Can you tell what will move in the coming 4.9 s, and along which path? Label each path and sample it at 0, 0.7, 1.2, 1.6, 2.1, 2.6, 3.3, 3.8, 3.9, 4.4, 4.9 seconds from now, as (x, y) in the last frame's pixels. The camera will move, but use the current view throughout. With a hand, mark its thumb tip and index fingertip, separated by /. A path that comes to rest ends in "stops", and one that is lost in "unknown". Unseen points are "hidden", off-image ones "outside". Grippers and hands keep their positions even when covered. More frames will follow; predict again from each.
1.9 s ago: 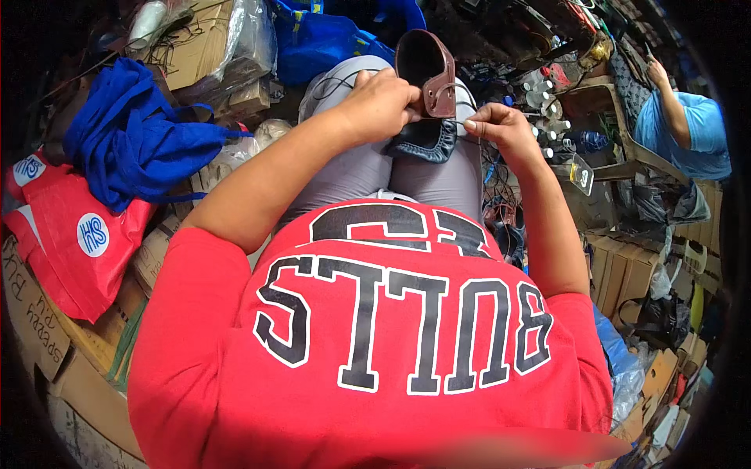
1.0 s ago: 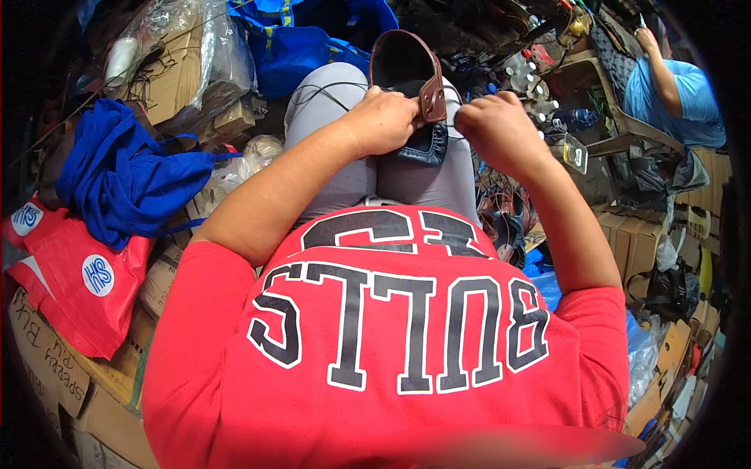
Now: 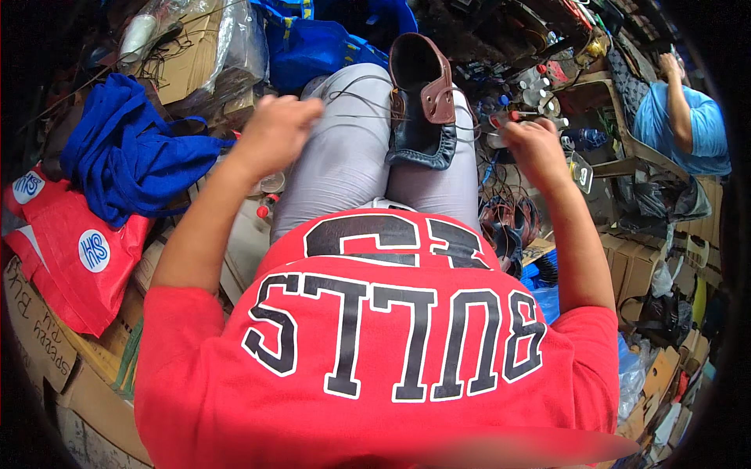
dark stitching thread with needles: (373, 108) (358, 106) (469, 127) (458, 123) (451, 129) (441, 115) (460, 139) (463, 131) (370, 80) (468, 133) (453, 116)
left hand: (305, 120)/(312, 116) (220, 100)/(216, 94) (420, 115)/(432, 78) (436, 126)/(440, 109) (431, 130)/(442, 125) (420, 116)/(429, 108) (381, 140)/(384, 114) (351, 23)/(370, 67) (302, 26)/(292, 67) (433, 89)/(419, 70) (433, 124)/(429, 108)
right hand: (514, 140)/(509, 136) (546, 170)/(546, 163) (489, 137)/(484, 129) (465, 132)/(459, 125) (469, 147)/(457, 136) (458, 133)/(455, 134) (510, 125)/(491, 118) (480, 143)/(485, 152) (486, 153)/(492, 159) (530, 146)/(512, 143) (441, 142)/(453, 142)

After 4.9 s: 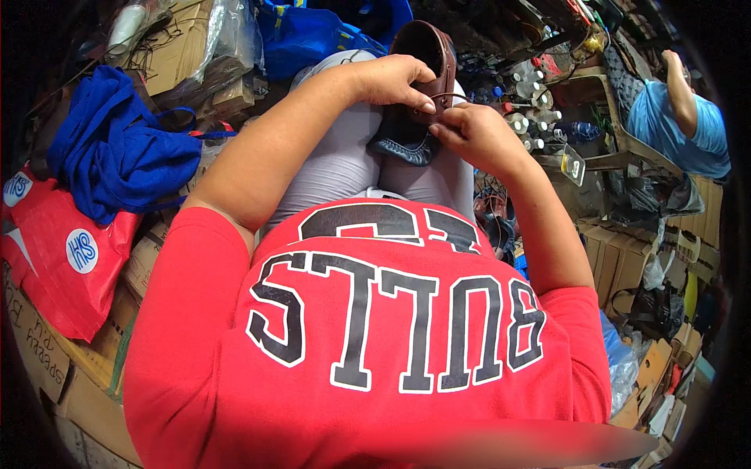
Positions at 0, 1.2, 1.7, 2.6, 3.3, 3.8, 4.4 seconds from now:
brown and navy leather shoe upper: (420, 95) (415, 94) (429, 99) (439, 101) stops
dark stitching thread with needles: (448, 106) (451, 130) (474, 126) (482, 135) (474, 136) stops
left hand: (428, 113)/(423, 97) (391, 111)/(418, 94) (455, 125)/(460, 112) (458, 121)/(468, 119) stops
right hand: (436, 131)/(448, 131) (462, 132)/(455, 127) (489, 134)/(478, 126) (492, 136)/(485, 126) (476, 135)/(473, 131) stops

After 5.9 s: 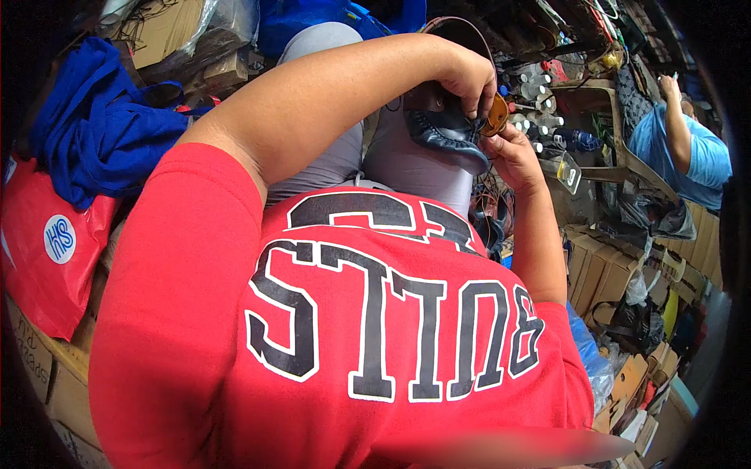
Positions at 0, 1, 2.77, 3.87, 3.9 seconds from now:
brown and navy leather shoe upper: (454, 98) (451, 98) (425, 82) stops
dark stitching thread with needles: (479, 131) (481, 131) (392, 70) (435, 102) (435, 101)
left hand: (469, 120)/(482, 116) (466, 121)/(480, 117) outside (415, 92)/(428, 91) (415, 92)/(428, 91)
right hand: (490, 136)/(484, 126) (494, 140)/(487, 133) (453, 112)/(472, 86) (468, 115)/(473, 85) (468, 114)/(473, 85)

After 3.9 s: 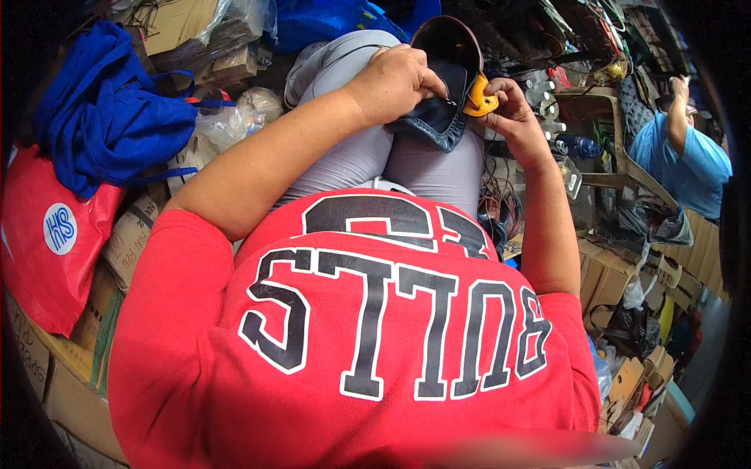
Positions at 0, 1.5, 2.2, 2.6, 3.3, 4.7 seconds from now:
right hand: (479, 115)/(484, 87) (468, 122)/(464, 108) (468, 116)/(460, 103) (472, 122)/(463, 106) (465, 124)/(461, 108) (465, 120)/(458, 104)

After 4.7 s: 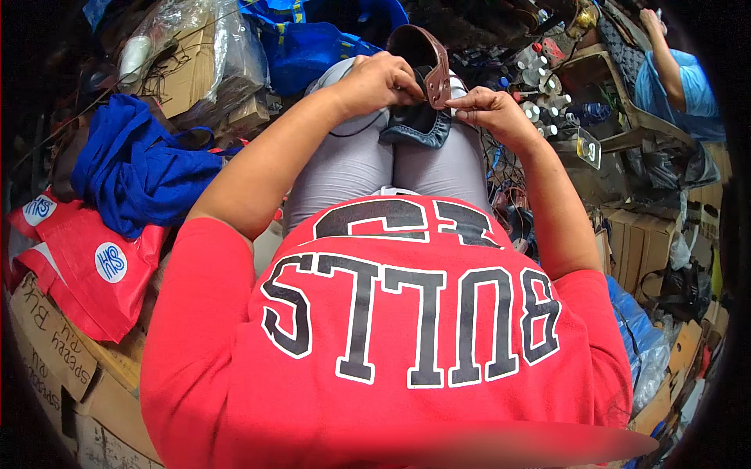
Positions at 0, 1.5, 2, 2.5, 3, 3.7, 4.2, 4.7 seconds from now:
dark stitching thread with needles: (425, 101) (429, 97) (447, 102) (451, 107) (445, 106) (465, 126) (452, 101) (453, 115)
left hand: (406, 100)/(416, 95) (412, 96)/(419, 92) (415, 96)/(421, 93) (431, 108)/(430, 95) (427, 105)/(434, 97) (419, 105)/(425, 103) (417, 105)/(421, 104) (407, 110)/(424, 108)
right hand: (458, 117)/(449, 104) (461, 119)/(454, 104) (459, 109)/(451, 100) (455, 113)/(449, 101) (445, 109)/(451, 108) (483, 123)/(486, 122) (470, 100)/(463, 98) (465, 108)/(455, 104)

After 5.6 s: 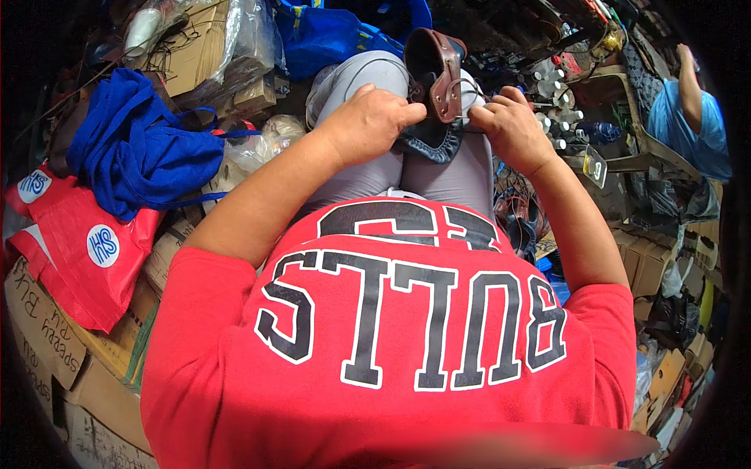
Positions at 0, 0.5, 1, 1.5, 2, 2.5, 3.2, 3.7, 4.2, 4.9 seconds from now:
dark stitching thread with needles: (465, 118) (386, 94) (384, 107) (381, 96) (479, 111) (474, 112) (465, 111) (456, 93) (477, 117) (402, 70)
left hand: (395, 118)/(404, 118) (275, 93)/(279, 92) (349, 117)/(344, 111) (236, 106)/(229, 97) (449, 101)/(449, 62) (454, 108)/(457, 91) (448, 106)/(465, 100) (442, 104)/(453, 96) (417, 118)/(419, 90) (357, 9)/(343, 35)
right hand: (484, 123)/(476, 119) (570, 125)/(565, 125) (520, 152)/(523, 153) (598, 201)/(595, 191) (487, 113)/(483, 106) (479, 120)/(476, 113) (482, 130)/(472, 117) (475, 108)/(469, 108) (507, 112)/(498, 119) (499, 173)/(500, 177)

